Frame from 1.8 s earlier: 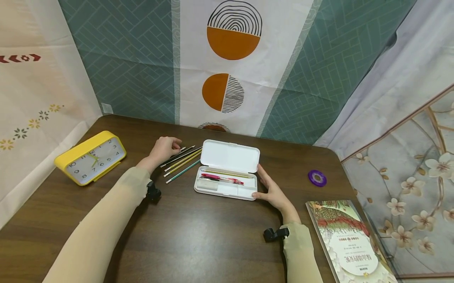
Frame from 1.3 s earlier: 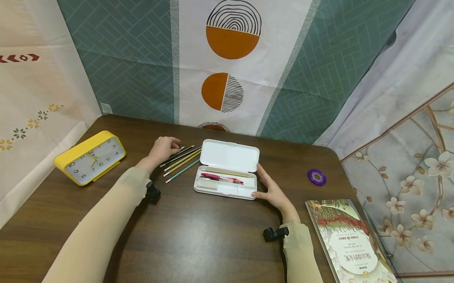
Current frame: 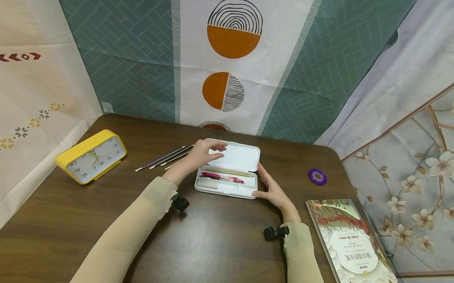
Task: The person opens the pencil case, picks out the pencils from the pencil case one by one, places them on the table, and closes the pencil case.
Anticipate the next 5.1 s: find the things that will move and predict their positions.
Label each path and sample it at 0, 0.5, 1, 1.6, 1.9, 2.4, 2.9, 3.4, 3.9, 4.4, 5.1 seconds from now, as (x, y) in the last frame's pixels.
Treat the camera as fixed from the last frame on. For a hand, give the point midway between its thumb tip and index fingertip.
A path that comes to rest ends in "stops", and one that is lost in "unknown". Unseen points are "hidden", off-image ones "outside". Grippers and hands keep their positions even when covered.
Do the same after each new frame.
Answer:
left hand: (223, 151) (230, 165) (230, 171) (230, 174) (230, 175) (230, 176) (231, 172) stops

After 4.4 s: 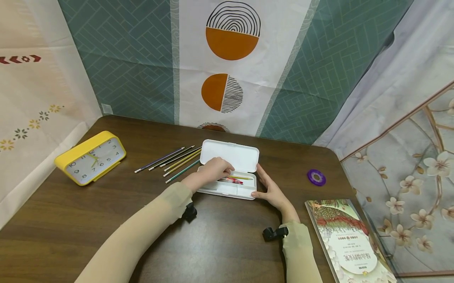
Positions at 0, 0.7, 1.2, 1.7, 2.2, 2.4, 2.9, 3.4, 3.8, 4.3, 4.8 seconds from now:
yellow pencil: (228, 176) (228, 176) (228, 177) (231, 169) (213, 155) (198, 148) (172, 141) (167, 145) (166, 148) (165, 151) (165, 152)
left hand: (230, 173) (229, 173) (229, 173) (231, 166) (211, 153) (197, 145) (171, 138) (167, 140) (166, 143) (166, 146) (167, 147)

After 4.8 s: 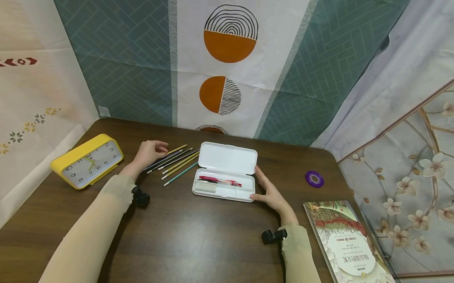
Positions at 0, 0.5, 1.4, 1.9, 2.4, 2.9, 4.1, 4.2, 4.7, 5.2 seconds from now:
white pencil case: (226, 173) (226, 173) (226, 173) (226, 173) (225, 172) (225, 173) (226, 180) (226, 181) stops
left hand: (165, 149) (167, 147) (196, 143) (201, 146) (201, 147) (201, 147) (199, 163) (200, 165) (198, 174) (199, 176)

